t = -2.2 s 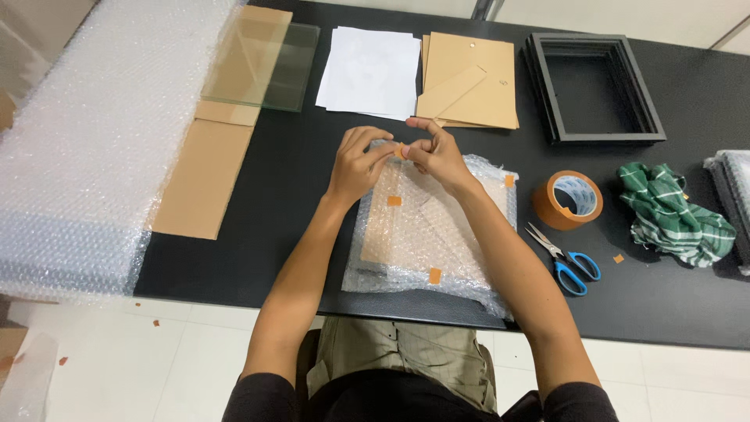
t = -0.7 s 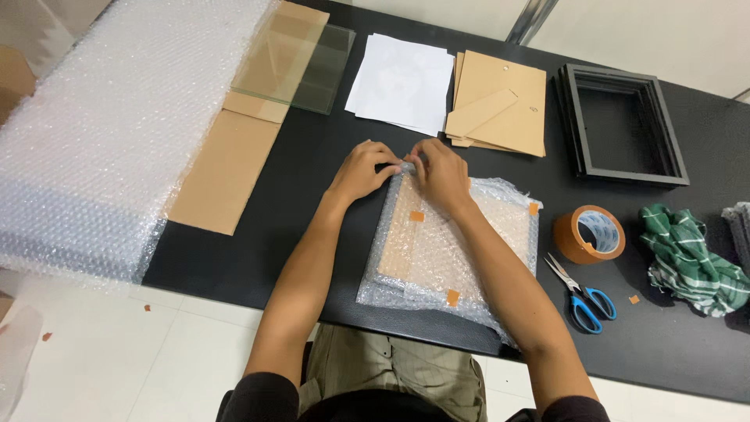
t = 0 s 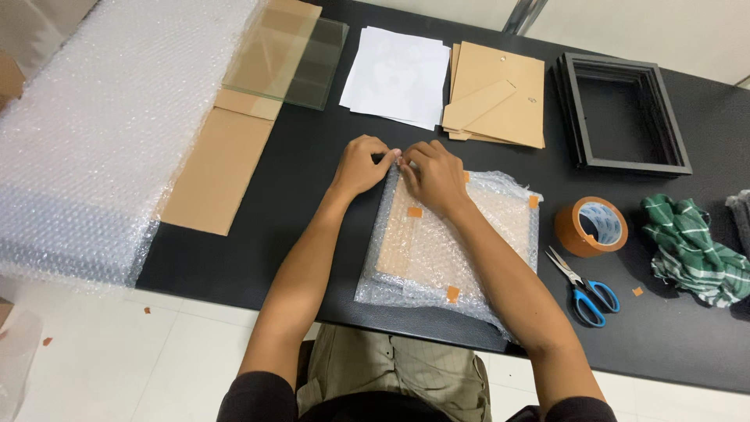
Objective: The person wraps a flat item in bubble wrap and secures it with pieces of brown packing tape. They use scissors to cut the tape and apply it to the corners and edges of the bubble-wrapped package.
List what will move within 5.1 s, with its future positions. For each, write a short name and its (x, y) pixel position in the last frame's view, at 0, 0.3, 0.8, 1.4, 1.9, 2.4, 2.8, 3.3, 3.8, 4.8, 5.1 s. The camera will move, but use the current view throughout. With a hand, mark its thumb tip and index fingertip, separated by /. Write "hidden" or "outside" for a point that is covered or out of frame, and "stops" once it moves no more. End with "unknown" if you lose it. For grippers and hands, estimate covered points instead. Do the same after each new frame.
bubble-wrapped flat package: (450, 244) (450, 244) (450, 244) (450, 244) (450, 244) (450, 244) (455, 239) (435, 231) (420, 240) stops
small piece of brown tape: (400, 159) (400, 160) (401, 162) (402, 164) (402, 164) (402, 164) (404, 165) (371, 166) (339, 191) (331, 198) (325, 212)
small piece of brown tape: hidden hidden hidden hidden hidden (586, 242) (594, 239) (551, 259) (505, 280) (512, 277) (525, 237)
left hand: (394, 155)/(392, 161) (398, 159)/(394, 161) (397, 163)/(399, 152) (486, 197)/(487, 191) (557, 231)/(574, 220) (558, 237)/(568, 231) (488, 202)/(498, 172) (460, 185)/(457, 170) (425, 173)/(414, 159) (416, 166)/(407, 140) (409, 170)/(399, 159)
right hand: (407, 168)/(409, 171) (402, 169)/(406, 171) (408, 177)/(407, 176) (609, 204)/(606, 196) (616, 234)/(612, 232) (586, 247)/(592, 242) (590, 240)/(593, 235) (562, 242)/(564, 231) (510, 283)/(504, 238) (516, 271)/(529, 241) (535, 243)/(543, 220)

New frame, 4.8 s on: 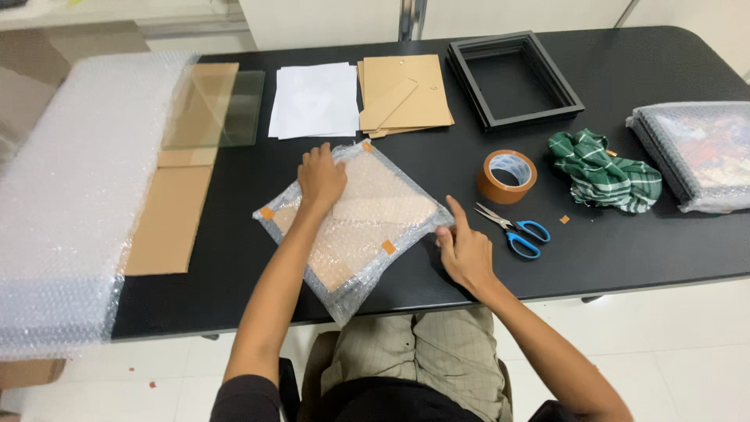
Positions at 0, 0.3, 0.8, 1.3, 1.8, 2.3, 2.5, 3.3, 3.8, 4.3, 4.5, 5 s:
bubble-wrapped flat package: (354, 225) (352, 228) (388, 220) (398, 232) (406, 238) (392, 242) stops
small piece of brown tape: (266, 213) (265, 228) (334, 285) (449, 302) (465, 306) (468, 303) (467, 304) (465, 306) (464, 309) stops
small piece of brown tape: (439, 236) (441, 199) (448, 137) (382, 135) (388, 144) (359, 160) (360, 152) (345, 154) (347, 157) (340, 162) (337, 166) (332, 175)
left hand: (343, 169)/(329, 150) (338, 174)/(329, 168) (355, 167)/(346, 152) (359, 194)/(339, 176) (356, 164)/(355, 155) (335, 171)/(336, 169) (335, 165)/(334, 157) (334, 173)/(337, 169) (336, 174)/(340, 170) (327, 185)/(330, 181) stops
right hand: (438, 229)/(446, 201) (446, 200)/(454, 181) (450, 137)/(446, 140) (386, 133)/(385, 133) (392, 145)/(389, 137) (361, 161)/(358, 150) (361, 151)/(359, 148) (346, 154)/(346, 152) (351, 156)/(348, 153) (341, 162)/(340, 159) (340, 167)/(339, 167) (337, 176)/(339, 177)

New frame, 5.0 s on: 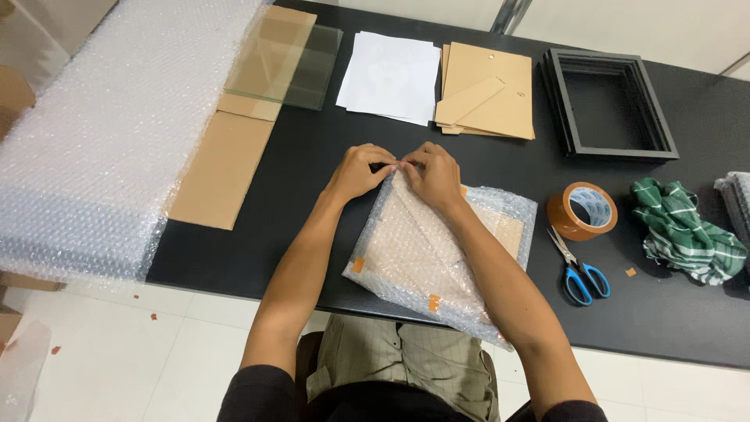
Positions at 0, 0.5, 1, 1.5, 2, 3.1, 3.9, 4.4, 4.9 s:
small piece of brown tape: (501, 335) (502, 334) (503, 332) (502, 333) (500, 336) (492, 328) (492, 328) (490, 326) (500, 306)
small piece of brown tape: (402, 163) (398, 169) (398, 171) (400, 172) (401, 171) (402, 173) (402, 173) (401, 174) (383, 169)
left hand: (388, 170)/(391, 168) (389, 167)/(395, 162) (390, 167)/(393, 166) (388, 169)/(394, 167) (395, 166)/(397, 161) (556, 231)/(569, 217) (504, 194)/(516, 189) (481, 194)/(484, 192) (458, 173)/(455, 166)
right hand: (404, 165)/(405, 166) (401, 172)/(401, 170) (404, 180)/(403, 176) (407, 185)/(408, 186) (411, 187)/(407, 185) (631, 253)/(629, 223) (642, 276)/(643, 258) (575, 226)/(584, 207) (515, 263)/(514, 254)

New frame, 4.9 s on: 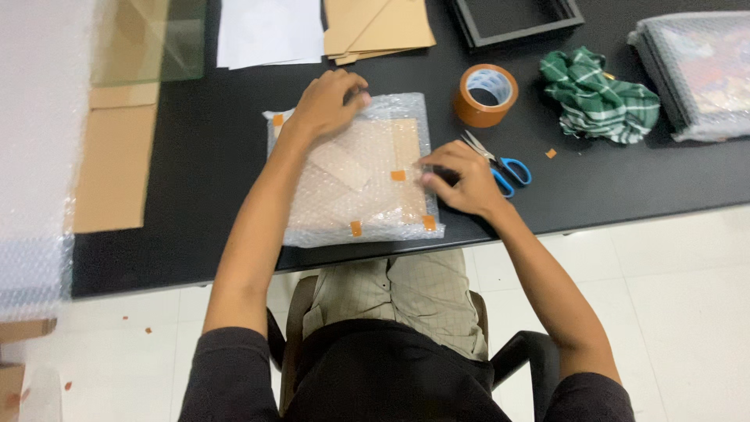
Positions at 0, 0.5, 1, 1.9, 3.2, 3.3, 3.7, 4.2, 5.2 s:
roll of brown packing tape: (485, 95) (485, 95) (486, 95) (419, 74) (344, 84) (344, 84) (344, 83) (343, 84) (337, 86)
small piece of brown tape: (428, 222) (423, 202) stops
left hand: (361, 103)/(360, 96) (353, 122)/(355, 94) (446, 125)/(448, 102) (424, 115)/(395, 27) (354, 117)/(342, 98) stops
right hand: (423, 175)/(422, 166) (413, 158)/(405, 136) (483, 122)/(481, 105) (429, 87)/(453, 13) (361, 103)/(366, 82) (361, 103)/(366, 82) (362, 103)/(369, 86) (363, 105)/(367, 92) (356, 103)/(360, 84)

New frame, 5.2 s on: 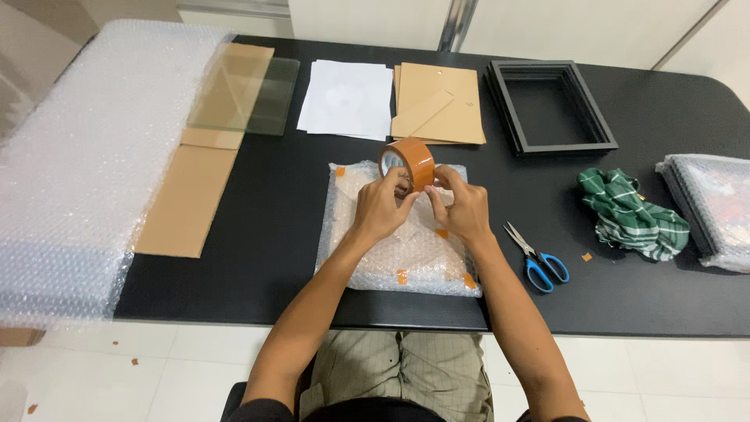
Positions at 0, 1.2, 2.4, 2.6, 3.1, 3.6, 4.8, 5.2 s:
roll of brown packing tape: (407, 166) (409, 168) (416, 177) (416, 179) (421, 178) (502, 207) (505, 198) (505, 193)
left hand: (418, 195)/(409, 178) (415, 197)/(407, 181) (416, 202)/(411, 180) (414, 201)/(410, 179) (420, 192)/(425, 181) (510, 190)/(506, 187) (508, 178)/(507, 178) (506, 177)/(514, 161)
right hand: (424, 184)/(432, 170) (429, 185)/(436, 177) (432, 184)/(436, 186) (430, 184)/(434, 188) (430, 182)/(434, 186) (524, 198)/(527, 203) (528, 183)/(524, 183) (530, 180)/(525, 180)

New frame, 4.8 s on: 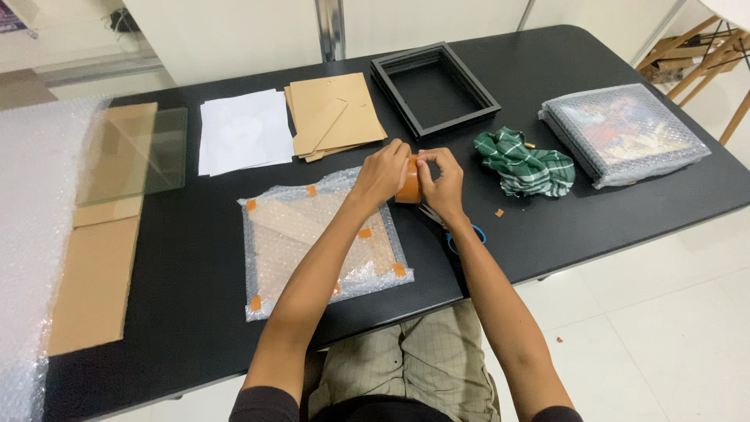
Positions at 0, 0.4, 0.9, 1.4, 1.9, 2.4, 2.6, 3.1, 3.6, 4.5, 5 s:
blue-handled scissors: (454, 230) (454, 230) (454, 230) (455, 232) (465, 235) (465, 235) (465, 235) (462, 233) (473, 226) (448, 169) (448, 166)
left hand: (406, 162)/(406, 162) (403, 161)/(406, 146) (407, 161)/(406, 160) (402, 177)/(404, 161) (402, 178)/(404, 164) (407, 160)/(407, 162) (406, 160)/(407, 161) (407, 173)/(405, 157) (408, 180)/(405, 162) (401, 181)/(405, 166) (403, 191)/(405, 169)
right hand: (419, 162)/(416, 163) (421, 158)/(418, 160) (418, 158)/(417, 160) (464, 241)/(468, 230) (429, 177)/(432, 161) (417, 161)/(414, 160) (418, 159)/(414, 160) (469, 236)/(474, 233) (481, 239)/(492, 239) (467, 182)/(459, 161) (467, 176)/(457, 158)

